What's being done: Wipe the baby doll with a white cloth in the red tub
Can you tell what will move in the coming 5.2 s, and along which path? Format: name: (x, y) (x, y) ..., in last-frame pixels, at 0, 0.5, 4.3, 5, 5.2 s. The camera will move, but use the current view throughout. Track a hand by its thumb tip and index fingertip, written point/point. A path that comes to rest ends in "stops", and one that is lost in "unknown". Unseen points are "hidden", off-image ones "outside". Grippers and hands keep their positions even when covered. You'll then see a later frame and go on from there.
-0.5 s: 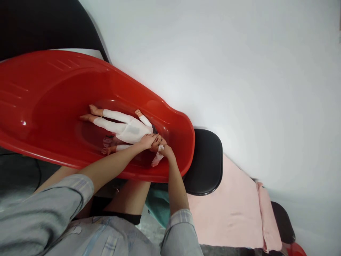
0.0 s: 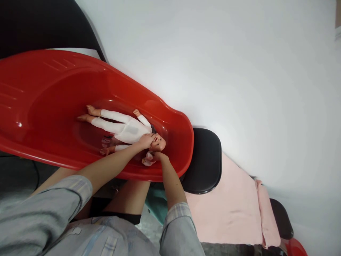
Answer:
white cloth: (149, 159) hidden hidden (150, 131) (148, 129)
left hand: (153, 146)/(158, 135) (153, 147)/(157, 134) (151, 148)/(157, 134) (151, 133)/(148, 130) (150, 137)/(152, 132)

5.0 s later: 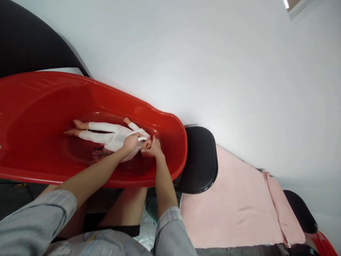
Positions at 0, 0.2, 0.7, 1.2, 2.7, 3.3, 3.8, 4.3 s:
white cloth: (142, 137) (140, 136) (139, 138) hidden (142, 138) (132, 160) (143, 134) (140, 142)
left hand: (142, 139)/(140, 136) (142, 142)/(144, 137) (142, 146)/(145, 143) unknown

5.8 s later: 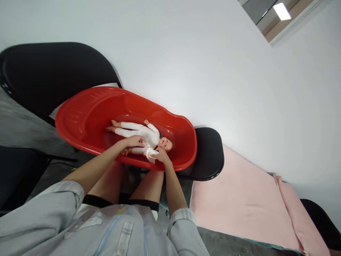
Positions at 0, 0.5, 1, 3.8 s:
white cloth: (150, 152) (147, 158) (140, 155) (157, 131)
left hand: (145, 145)/(145, 144) (123, 131)/(124, 124) (124, 136)/(125, 121) (123, 129)/(126, 125)
right hand: (151, 156)/(153, 153) (149, 160)/(149, 156) (144, 158)/(143, 156) (156, 133)/(157, 131)

